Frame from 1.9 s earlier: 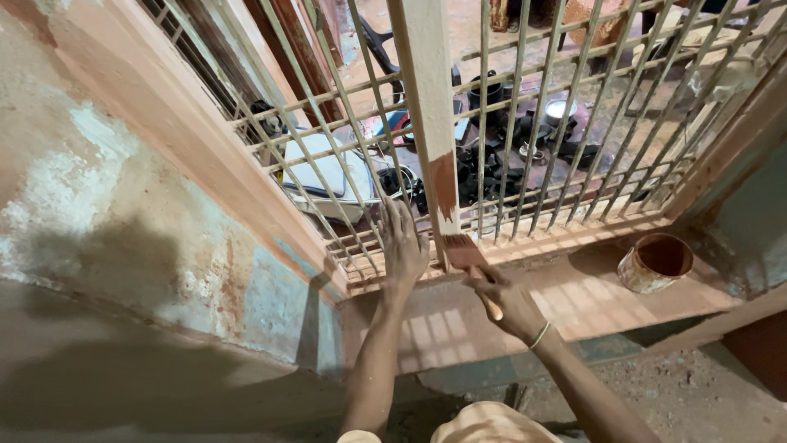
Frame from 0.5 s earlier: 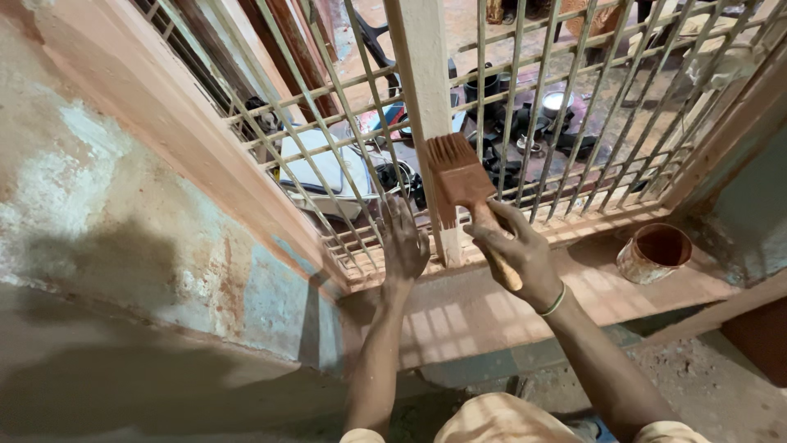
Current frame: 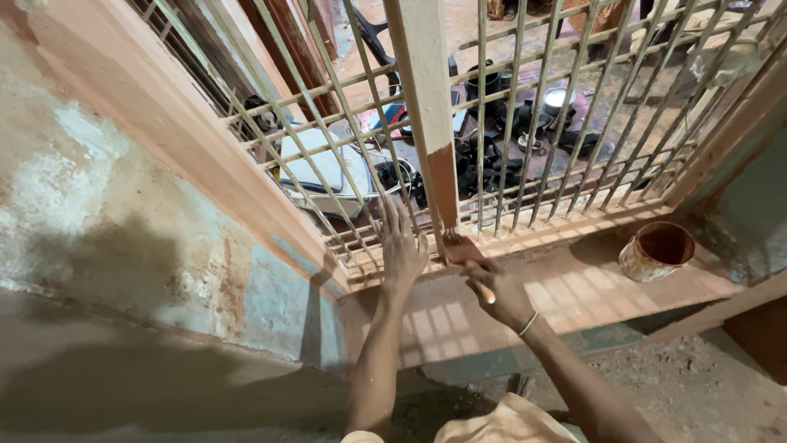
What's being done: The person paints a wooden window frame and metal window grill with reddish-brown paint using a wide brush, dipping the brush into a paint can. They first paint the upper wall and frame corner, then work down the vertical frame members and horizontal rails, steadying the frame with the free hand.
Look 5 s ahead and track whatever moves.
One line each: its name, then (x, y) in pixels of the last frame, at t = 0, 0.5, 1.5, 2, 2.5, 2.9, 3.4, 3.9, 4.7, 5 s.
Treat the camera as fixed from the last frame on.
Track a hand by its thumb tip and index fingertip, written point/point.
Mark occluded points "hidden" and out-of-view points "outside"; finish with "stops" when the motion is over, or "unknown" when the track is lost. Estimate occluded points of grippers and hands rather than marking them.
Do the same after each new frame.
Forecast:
wide paintbrush with wooden handle: (469, 262) (469, 199) (468, 218) (479, 162) (473, 240) (493, 122) (480, 198) (472, 185) (471, 182) (485, 168)
left hand: (422, 233)/(395, 199) (421, 231)/(400, 197) (420, 225)/(397, 183) (417, 209)/(392, 168) (414, 200)/(389, 161) (415, 193)/(389, 152) (421, 192)/(392, 151) (419, 195)/(390, 153) (416, 195)/(387, 155) (419, 183)/(387, 137)
right hand: (464, 274)/(456, 259) (472, 251)/(459, 233) (483, 251)/(465, 234) (485, 213)/(473, 193) (478, 240)/(472, 238) (492, 178)/(500, 160) (477, 203)/(480, 198) (476, 198)/(486, 186) (475, 192)/(480, 190) (483, 188)/(473, 165)

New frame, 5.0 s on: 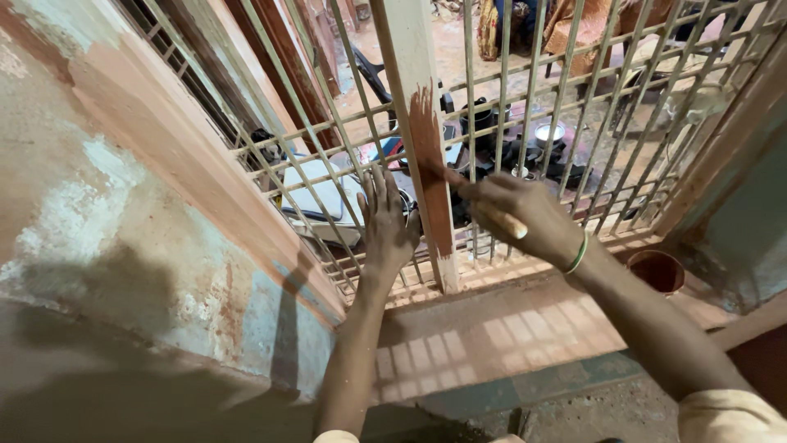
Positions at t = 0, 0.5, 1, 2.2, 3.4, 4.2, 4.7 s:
wide paintbrush with wooden handle: (473, 197) (462, 195) (465, 75) (473, 220) (495, 101) (511, 98) (521, 185)
left hand: (414, 211)/(384, 168) (400, 199)/(366, 155) (396, 191)/(366, 147) (404, 195)/(370, 147) (433, 188)/(400, 146) stops
right hand: (472, 215)/(463, 194) (471, 216)/(451, 206) (473, 143)/(456, 123) (463, 219)/(453, 206) (498, 145)/(506, 118) (522, 142)/(526, 129) (522, 196)/(510, 188)

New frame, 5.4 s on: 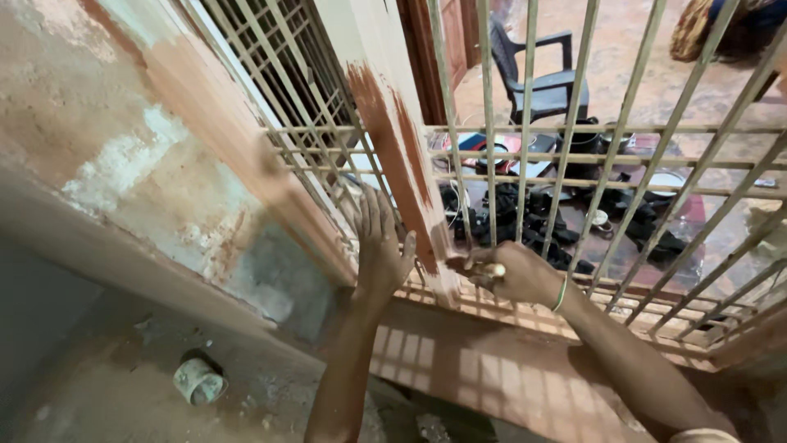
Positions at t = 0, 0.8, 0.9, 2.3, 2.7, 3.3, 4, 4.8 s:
wide paintbrush with wooden handle: (471, 266) (470, 246) (469, 226) (455, 282) (459, 256) (460, 248) (445, 266) (409, 280)
left hand: (414, 235)/(380, 195) (408, 238)/(376, 199) (409, 238)/(378, 199) (415, 254)/(387, 211) (405, 261)/(379, 219) (407, 264)/(382, 220) (401, 260)/(378, 216) (394, 256)/(373, 213)
right hand: (469, 272)/(459, 258) (470, 253)/(462, 243) (472, 234)/(465, 226) (448, 285)/(451, 267) (451, 272)/(458, 257) (452, 273)/(459, 257) (434, 281)/(443, 268) (397, 301)/(400, 285)

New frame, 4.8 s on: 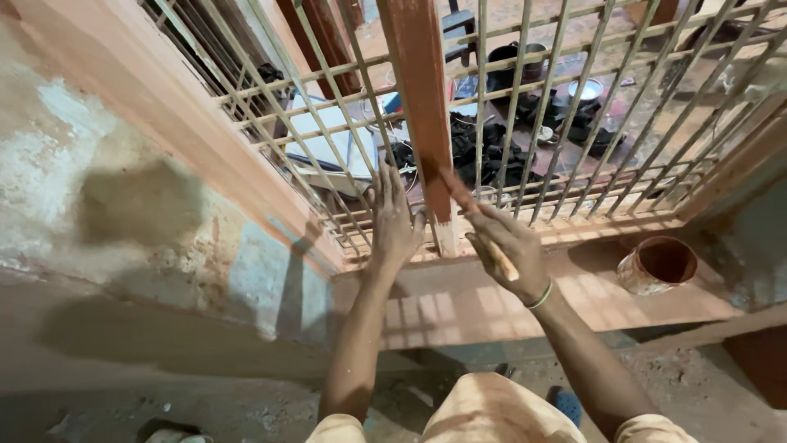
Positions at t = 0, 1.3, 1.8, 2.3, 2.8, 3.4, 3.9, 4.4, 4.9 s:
wide paintbrush with wooden handle: (473, 219) (435, 272) (444, 211) (450, 222) (443, 258) (451, 198) (443, 235) (442, 246) (457, 188)
left hand: (422, 208)/(389, 166) (417, 226)/(389, 182) (409, 222)/(382, 181) (416, 221)/(389, 178) (418, 218)/(389, 174) (417, 218)/(391, 175) (409, 222)/(390, 176) (413, 219)/(390, 174) (411, 210)/(389, 162)
right hand: (465, 247)/(466, 227) (432, 265)/(428, 249) (436, 245)/(433, 230) (447, 245)/(444, 226) (442, 258)/(437, 239) (446, 236)/(438, 216) (441, 247)/(430, 230) (443, 258)/(438, 240) (451, 239)/(442, 224)

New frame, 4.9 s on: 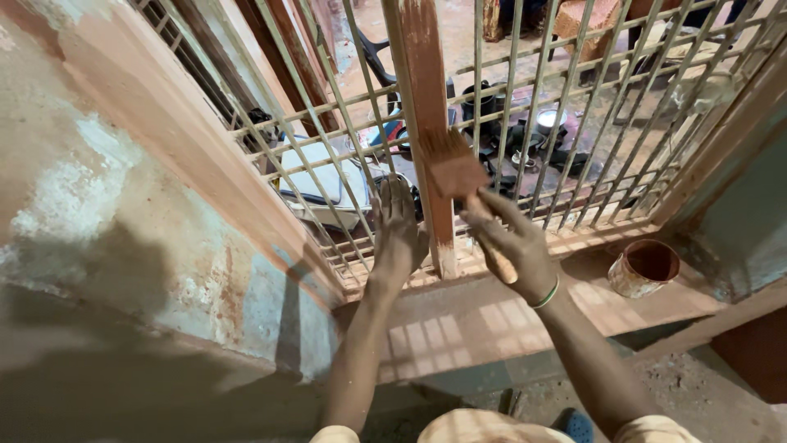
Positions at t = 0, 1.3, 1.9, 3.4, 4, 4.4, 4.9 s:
wide paintbrush with wooden handle: (470, 197) (470, 268) (482, 202) (420, 237) (413, 235) (410, 241) (415, 224)
left hand: (422, 226)/(399, 182) (432, 237)/(404, 192) (423, 242)/(399, 201) (393, 213)/(385, 172) (399, 218)/(375, 176) stops
right hand: (468, 246)/(460, 231) (472, 273)/(467, 259) (488, 241)/(493, 221) (412, 259)/(420, 239) (412, 242)/(420, 233) (422, 246)/(416, 231) (411, 239)/(418, 233)

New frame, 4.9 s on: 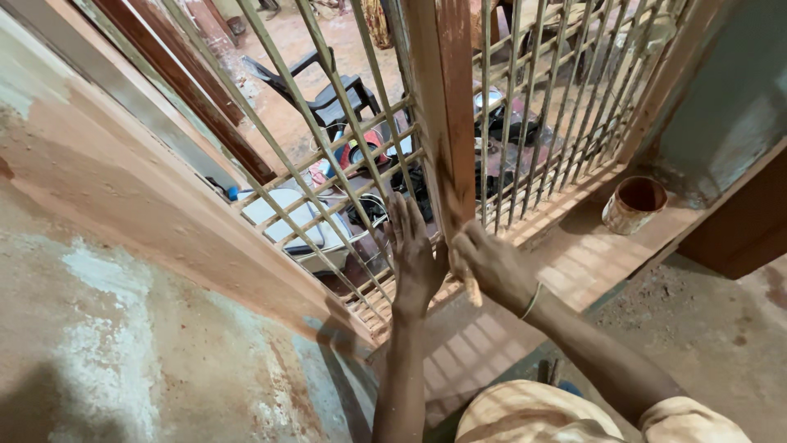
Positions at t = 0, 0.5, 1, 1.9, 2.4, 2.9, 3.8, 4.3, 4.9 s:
wide paintbrush with wooden handle: (460, 236) (467, 209) (467, 215) (473, 207) (490, 211) (503, 260) (532, 189) (546, 221) (553, 204)
left hand: (441, 240)/(405, 199) (442, 239)/(409, 199) (436, 241)/(406, 199) (442, 241)/(408, 200) (451, 240)/(420, 198) (465, 233)/(428, 199) (475, 234)/(441, 200) (493, 229)/(455, 196) (501, 224)/(463, 193)
right hand: (462, 253)/(468, 244) (464, 244)/(469, 234) (463, 241)/(475, 234) (474, 234)/(475, 223) (496, 231)/(492, 218) (510, 266)/(502, 246) (550, 213)/(534, 200) (545, 234)/(541, 221) (545, 204)/(549, 194)

